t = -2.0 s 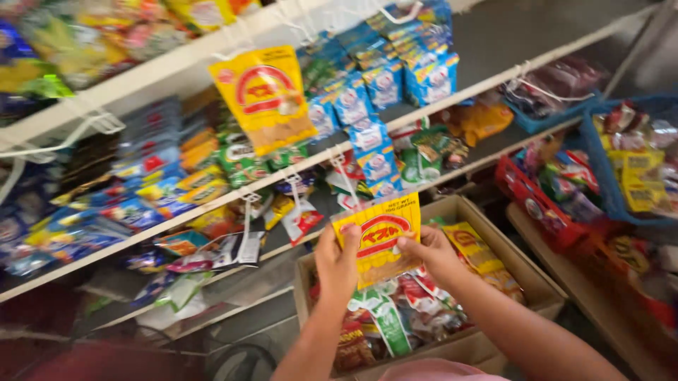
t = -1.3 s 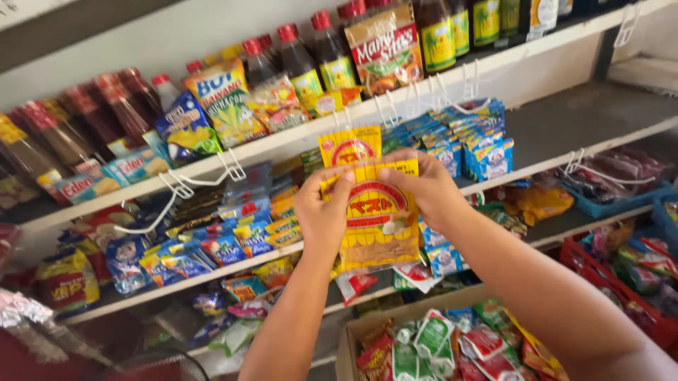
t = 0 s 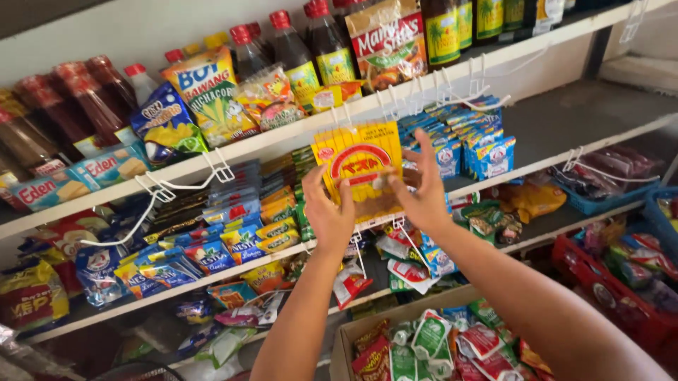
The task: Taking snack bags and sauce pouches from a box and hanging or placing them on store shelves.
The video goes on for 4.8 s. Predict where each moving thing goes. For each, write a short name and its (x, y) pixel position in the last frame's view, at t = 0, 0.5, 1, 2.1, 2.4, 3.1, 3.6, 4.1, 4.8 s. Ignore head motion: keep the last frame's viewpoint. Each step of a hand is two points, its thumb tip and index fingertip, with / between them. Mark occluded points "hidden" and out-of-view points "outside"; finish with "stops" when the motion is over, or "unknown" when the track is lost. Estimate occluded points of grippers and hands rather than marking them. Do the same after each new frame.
yellow snack bag with red logo: (360, 171) (358, 170) (359, 153) (359, 153) (359, 153) (359, 153) (359, 153) (359, 153) hidden
yellow snack bag with red logo: (524, 337) (524, 337) (524, 337) (524, 337) (506, 321) (499, 336) (500, 312) (431, 274) (387, 177)
left hand: (344, 181)/(322, 166) (357, 207)/(337, 176) (367, 224)/(342, 195) (524, 360)/(519, 347) (529, 363)/(519, 342) (510, 360)/(506, 355) (493, 360)/(499, 349) (406, 254)/(405, 238) (344, 117)/(342, 104)
right hand: (393, 178)/(420, 136) (393, 209)/(388, 173) (396, 221)/(398, 183) (546, 353)/(546, 346) (543, 377)/(534, 362) (542, 363)/(537, 353) (515, 286)/(510, 282) (441, 243)/(440, 241) (401, 120)/(395, 120)

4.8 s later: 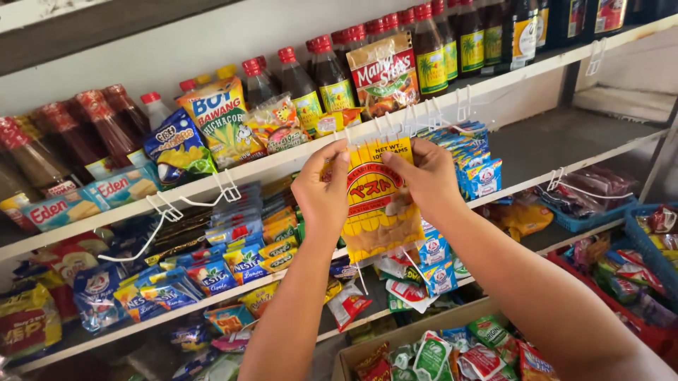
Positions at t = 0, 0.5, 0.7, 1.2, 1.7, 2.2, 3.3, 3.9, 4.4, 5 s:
yellow snack bag with red logo: (378, 199) (375, 199) (370, 196) (357, 195) (368, 204) (355, 188) (530, 201) (560, 134) (544, 124) (544, 126)
white wire display hook: (342, 137) (342, 137) (342, 137) (342, 137) (346, 144) (340, 150) (534, 144) (567, 71) (553, 62) (545, 61)
left hand: (343, 153)/(342, 143) (340, 153)/(340, 145) (339, 155)/(338, 147) (332, 154)/(328, 150) (355, 167)/(358, 144) (349, 162)/(350, 154) (549, 193)/(569, 170) (584, 104)/(597, 84) (572, 77)/(581, 66) (572, 68)/(584, 55)
right hand: (387, 154)/(382, 154) (382, 158)/(378, 156) (386, 163)/(391, 147) (361, 180)/(358, 173) (355, 151)/(348, 158) (346, 143)/(346, 150) (538, 164)/(531, 168) (562, 86)/(559, 91) (546, 74)/(542, 80) (543, 72)/(533, 76)

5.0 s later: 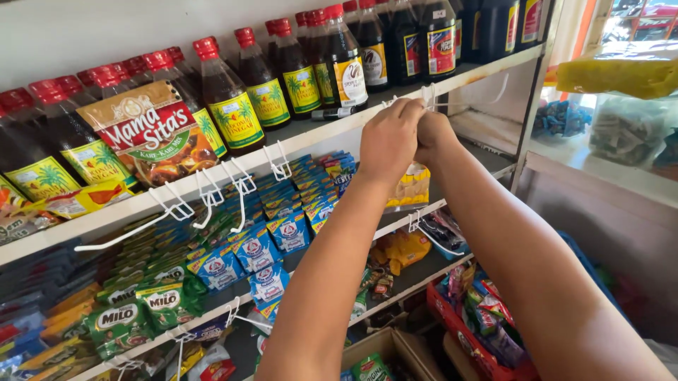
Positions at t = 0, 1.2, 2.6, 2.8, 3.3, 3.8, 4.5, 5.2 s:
yellow snack bag with red logo: (407, 169) (406, 150) hidden hidden hidden hidden (422, 170) (422, 170)
red Nagaraya cracker nut bag: hidden hidden outside outside outside outside outside (85, 313)
left hand: (411, 118)/(421, 105) (409, 146)/(411, 138) outside outside outside outside outside/(208, 378) (65, 226)/(74, 216)
right hand: (406, 107)/(396, 110) (409, 149)/(399, 152) outside outside outside outside (247, 380)/(251, 364) (117, 215)/(114, 198)

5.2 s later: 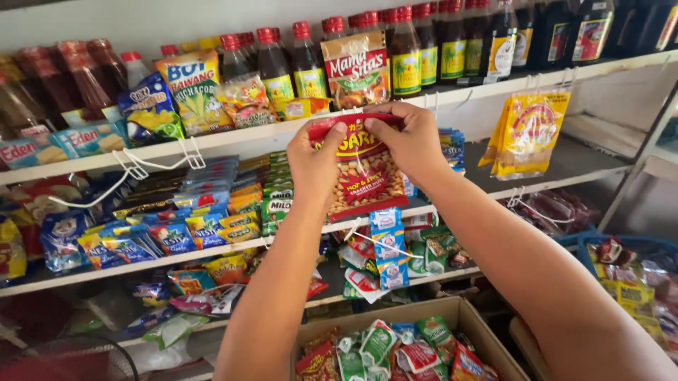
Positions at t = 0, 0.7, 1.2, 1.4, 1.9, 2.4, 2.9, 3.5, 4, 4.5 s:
red Nagaraya cracker nut bag: (358, 165) (360, 163) (355, 161) (356, 159) (361, 156) (365, 148) stops
red Nagaraya cracker nut bag: (325, 366) (325, 366) (325, 366) (325, 366) (325, 366) (325, 366) (325, 366) (324, 364) (331, 357) (368, 350)
left hand: (341, 125)/(339, 123) (337, 123)/(335, 118) (344, 129)/(337, 130) (345, 137)/(333, 140) (340, 171)/(326, 162) (344, 228)/(345, 223) (360, 323)/(361, 318) outside/(339, 372) outside outside/(389, 375)
right hand: (368, 123)/(365, 115) (362, 120)/(366, 113) (368, 169)/(369, 132) (367, 183)/(367, 150) (373, 192)/(380, 159) (389, 242)/(386, 223) (378, 329)/(373, 315) outside/(356, 377) outside (387, 337)/(369, 344)

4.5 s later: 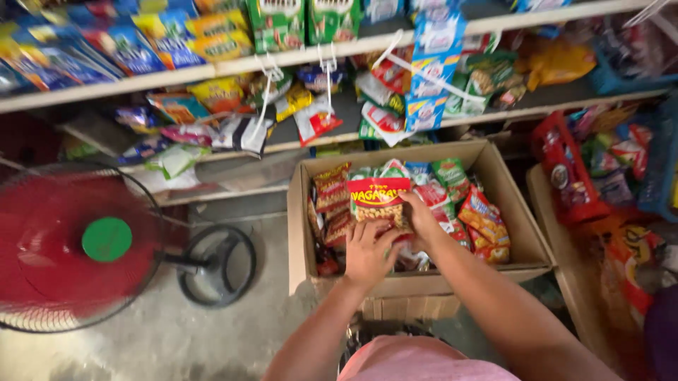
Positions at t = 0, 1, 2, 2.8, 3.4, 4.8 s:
red Nagaraya cracker nut bag: (378, 206) (632, 90) hidden outside outside hidden
left hand: (397, 245)/(398, 231) outside outside outside outside (362, 176)/(371, 168)
right hand: (399, 193)/(378, 196) outside outside outside outside (380, 179)/(381, 168)

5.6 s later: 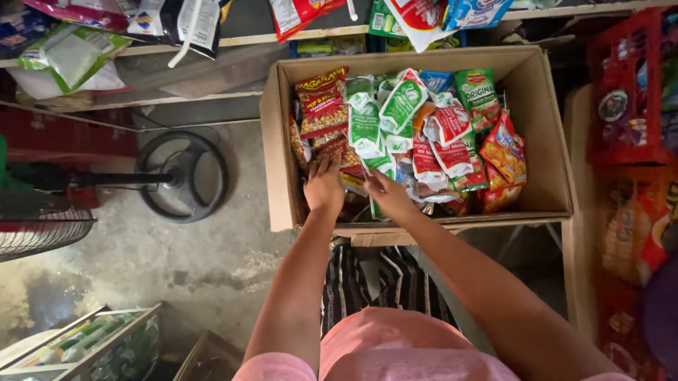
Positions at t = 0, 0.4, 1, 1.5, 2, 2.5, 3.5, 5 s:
red Nagaraya cracker nut bag: (333, 150) (339, 152) (357, 187) (392, 178) (507, 143) hidden hidden hidden
left hand: (340, 175)/(338, 152) (351, 170)/(351, 162) (365, 217)/(372, 205) (405, 241)/(409, 230) (504, 110)/(467, 12) unknown
right hand: (365, 185)/(371, 168) (385, 166)/(373, 172) (388, 164)/(368, 180) (399, 169)/(390, 156) (572, 152)/(547, 97) unknown

